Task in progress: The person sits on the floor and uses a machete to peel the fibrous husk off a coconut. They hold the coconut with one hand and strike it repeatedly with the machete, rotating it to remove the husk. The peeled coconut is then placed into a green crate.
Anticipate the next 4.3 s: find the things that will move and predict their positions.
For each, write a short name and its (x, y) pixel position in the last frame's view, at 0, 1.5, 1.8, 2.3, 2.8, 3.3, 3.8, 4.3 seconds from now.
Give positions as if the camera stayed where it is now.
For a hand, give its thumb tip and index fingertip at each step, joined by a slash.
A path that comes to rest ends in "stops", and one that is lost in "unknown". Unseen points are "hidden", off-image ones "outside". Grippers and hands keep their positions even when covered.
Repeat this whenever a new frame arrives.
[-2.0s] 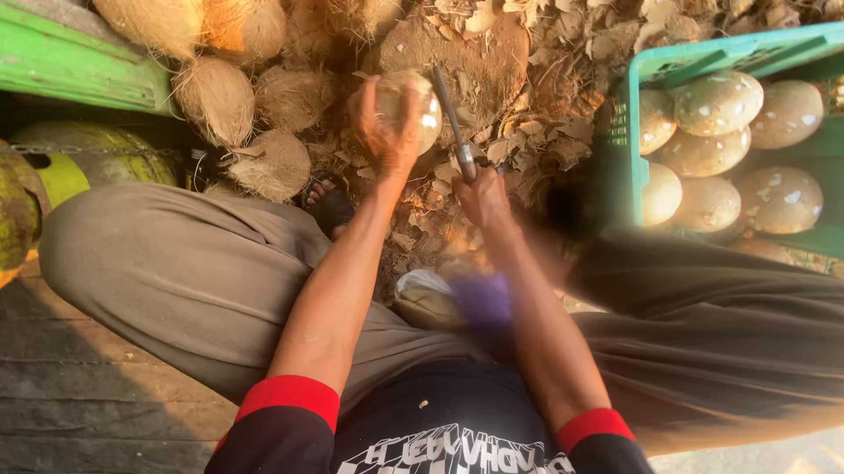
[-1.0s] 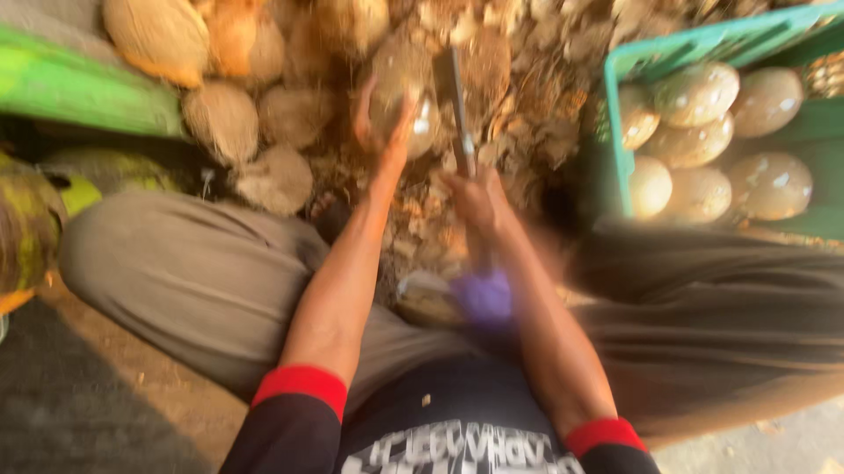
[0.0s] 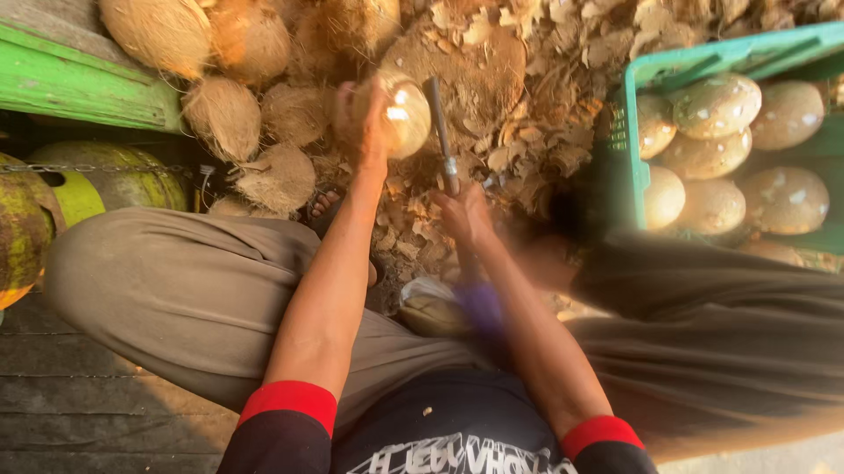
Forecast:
machete: (444, 142) (509, 97) (475, 106) (464, 124) (512, 97) (504, 102) (456, 137) (473, 106)
smooth pale coconut with white spots: (392, 116) (405, 118) (405, 118) (409, 119) (409, 119) (410, 118) (403, 119) (383, 122)
left hand: (390, 89)/(367, 75) (389, 64)/(394, 89) (389, 67)/(394, 90) (389, 72)/(393, 90) (394, 73)/(398, 96) (392, 69)/(396, 93) (427, 94)/(365, 75) (385, 72)/(380, 88)
right hand: (435, 184)/(443, 185) (459, 154)/(464, 176) (448, 162)/(454, 174) (452, 177)/(467, 185) (461, 157)/(474, 181) (457, 158)/(469, 173) (446, 175)/(456, 174) (452, 159)/(460, 165)

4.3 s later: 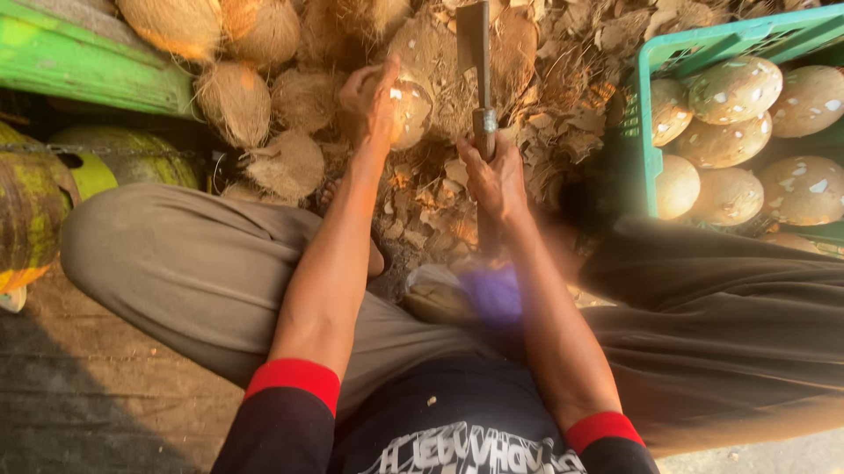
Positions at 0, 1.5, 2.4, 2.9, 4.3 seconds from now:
machete: (483, 95) (469, 128) (511, 101) (454, 117) (473, 104)
smooth pale coconut with white spots: (393, 112) (413, 115) (414, 110) (398, 111) (409, 106)
left hand: (395, 61)/(390, 77) (403, 72)/(401, 89) (421, 76)/(387, 63) (416, 86)/(380, 72) (420, 73)/(386, 66)
right hand: (461, 148)/(469, 155) (460, 171)/(462, 180) (461, 150)/(468, 169) (442, 167)/(449, 170) (453, 157)/(460, 169)

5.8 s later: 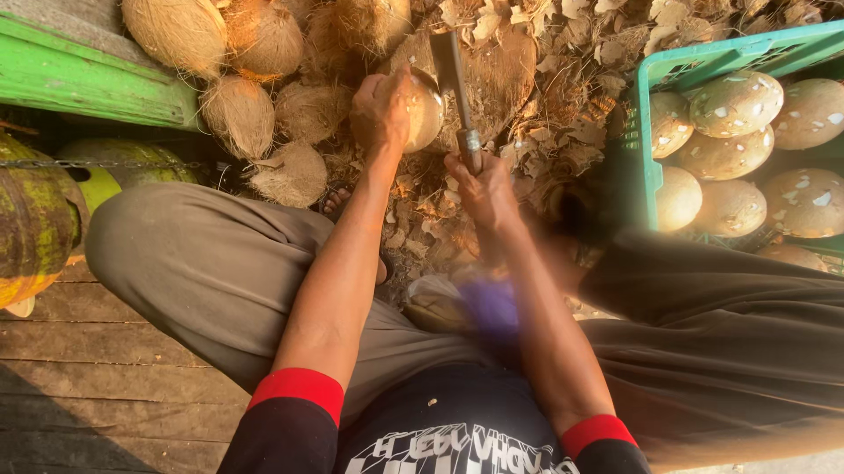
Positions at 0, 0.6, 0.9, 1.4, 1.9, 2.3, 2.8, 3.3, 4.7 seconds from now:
machete: (463, 112) (497, 93) (467, 108) (464, 113) (466, 115) (468, 139) (465, 128) (458, 122) (471, 128)
left hand: (396, 65)/(397, 90) (397, 67)/(396, 94) (394, 65)/(394, 94) (381, 62)/(386, 95) (399, 76)/(398, 109) (397, 73)/(397, 109) (388, 72)/(394, 103) (385, 61)/(390, 93) (377, 68)/(375, 74)
right hand: (454, 156)/(458, 169) (457, 150)/(468, 172) (446, 158)/(457, 176) (452, 169)/(468, 172) (448, 169)/(455, 182) (462, 180)/(467, 187) (451, 171)/(463, 183) (447, 172)/(454, 184) (449, 166)/(456, 175)

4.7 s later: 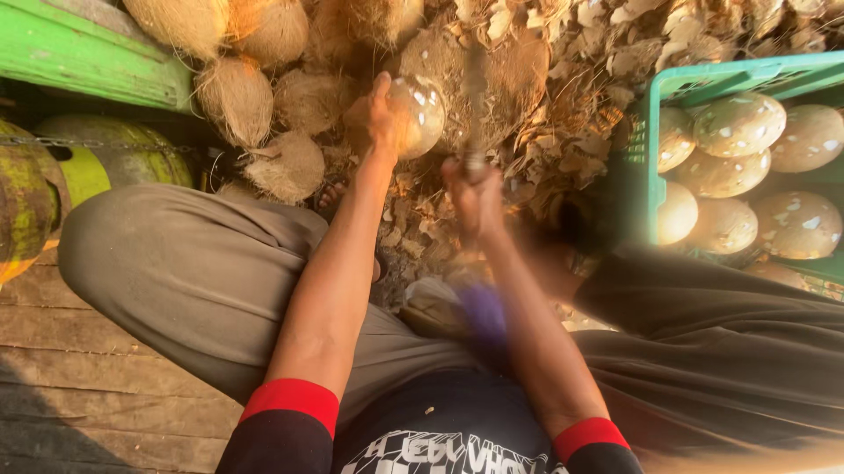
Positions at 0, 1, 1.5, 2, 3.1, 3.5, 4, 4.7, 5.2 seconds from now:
machete: (475, 129) (458, 132) (462, 138) (506, 110) (503, 107) (481, 118) (467, 129) (492, 108) (490, 125)
smooth pale coconut with white spots: (406, 116) (408, 110) (410, 115) (416, 115) (423, 118) (418, 111) (414, 113) (424, 117) (424, 119)
left hand: (382, 60)/(378, 66) (416, 87)/(379, 68) (423, 91)/(388, 69) (427, 85)/(401, 69) (435, 90)/(420, 80) (426, 81)/(407, 71) (426, 87)/(404, 76) (430, 97)/(415, 79) (439, 96)/(421, 74)
right hand: (450, 166)/(457, 176) (452, 170)/(454, 180) (449, 175)/(454, 184) (479, 156)/(484, 157) (475, 159)/(477, 173) (466, 170)/(476, 186) (452, 177)/(455, 188) (463, 170)/(477, 182) (471, 176)/(485, 187)

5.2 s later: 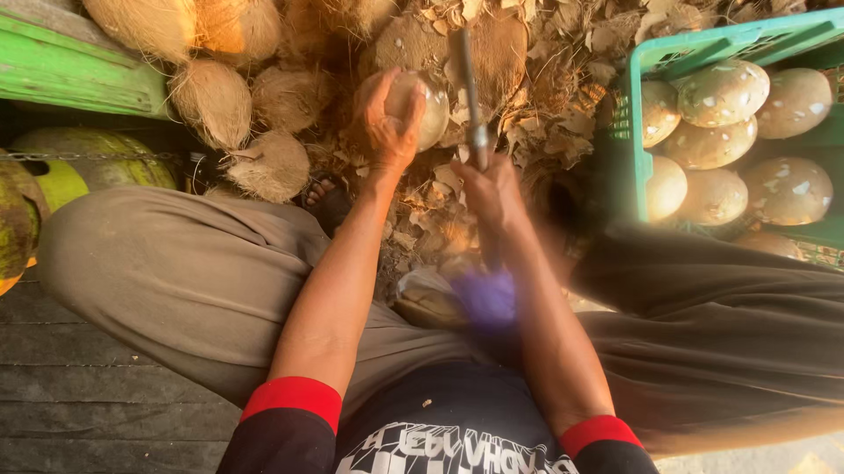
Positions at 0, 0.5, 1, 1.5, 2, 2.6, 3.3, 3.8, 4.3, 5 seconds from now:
machete: (473, 112) (456, 121) (470, 111) (477, 110) (446, 126) (456, 111) (440, 127) (472, 112) (451, 129) (441, 130)
smooth pale coconut with white spots: (407, 111) (402, 107) (402, 110) (402, 104) (377, 111) (395, 112) (393, 116) (396, 115) (384, 116) (386, 103)
left hand: (421, 85)/(401, 64) (395, 65)/(389, 79) (418, 72)/(394, 61) (406, 63)/(390, 56) (386, 84)/(359, 83) (408, 73)/(390, 70) (386, 66)/(386, 86) (391, 66)/(386, 87) (390, 78)/(385, 82) (385, 69)/(357, 69)
right hand: (459, 165)/(473, 175) (445, 171)/(454, 183) (448, 163)/(451, 173) (461, 160)/(470, 172) (439, 172)/(448, 183) (449, 166)/(450, 168) (442, 168)/(449, 186) (450, 162)/(461, 180) (445, 177)/(452, 190) (428, 172)/(431, 179)

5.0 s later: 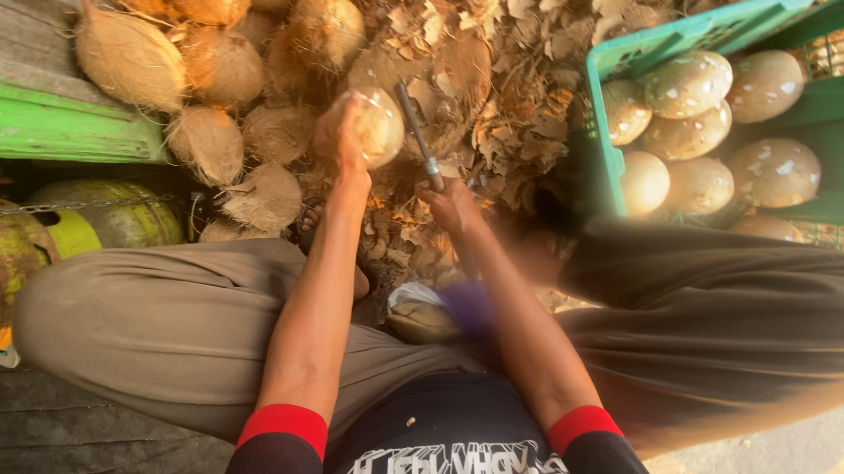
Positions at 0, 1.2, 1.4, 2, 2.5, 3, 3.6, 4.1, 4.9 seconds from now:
machete: (425, 147) (429, 141) (432, 141) (443, 151) (446, 147) (475, 90) (492, 84) (468, 103) (462, 118)
smooth pale coconut with white spots: (365, 128) (747, 220) stops
hairy brown coconut: (265, 198) (265, 198) (265, 198) (271, 199) (265, 202) (328, 109) (374, 119) (375, 114) (389, 107)
left hand: (364, 96)/(340, 100) (403, 74)/(395, 81) (283, 124)/(267, 127) (303, 226)/(258, 163) (304, 217)/(251, 170) (357, 135)/(291, 68) (364, 75)/(351, 59) (374, 76)/(346, 57) (403, 77)/(369, 60)
right hand: (417, 189)/(421, 196) (420, 185)/(424, 193) (425, 185)/(434, 200) (433, 197)/(440, 214) (449, 188)/(453, 197) (457, 152)/(465, 144) (448, 143)/(452, 139) (440, 153)/(446, 166) (455, 161)/(464, 161)

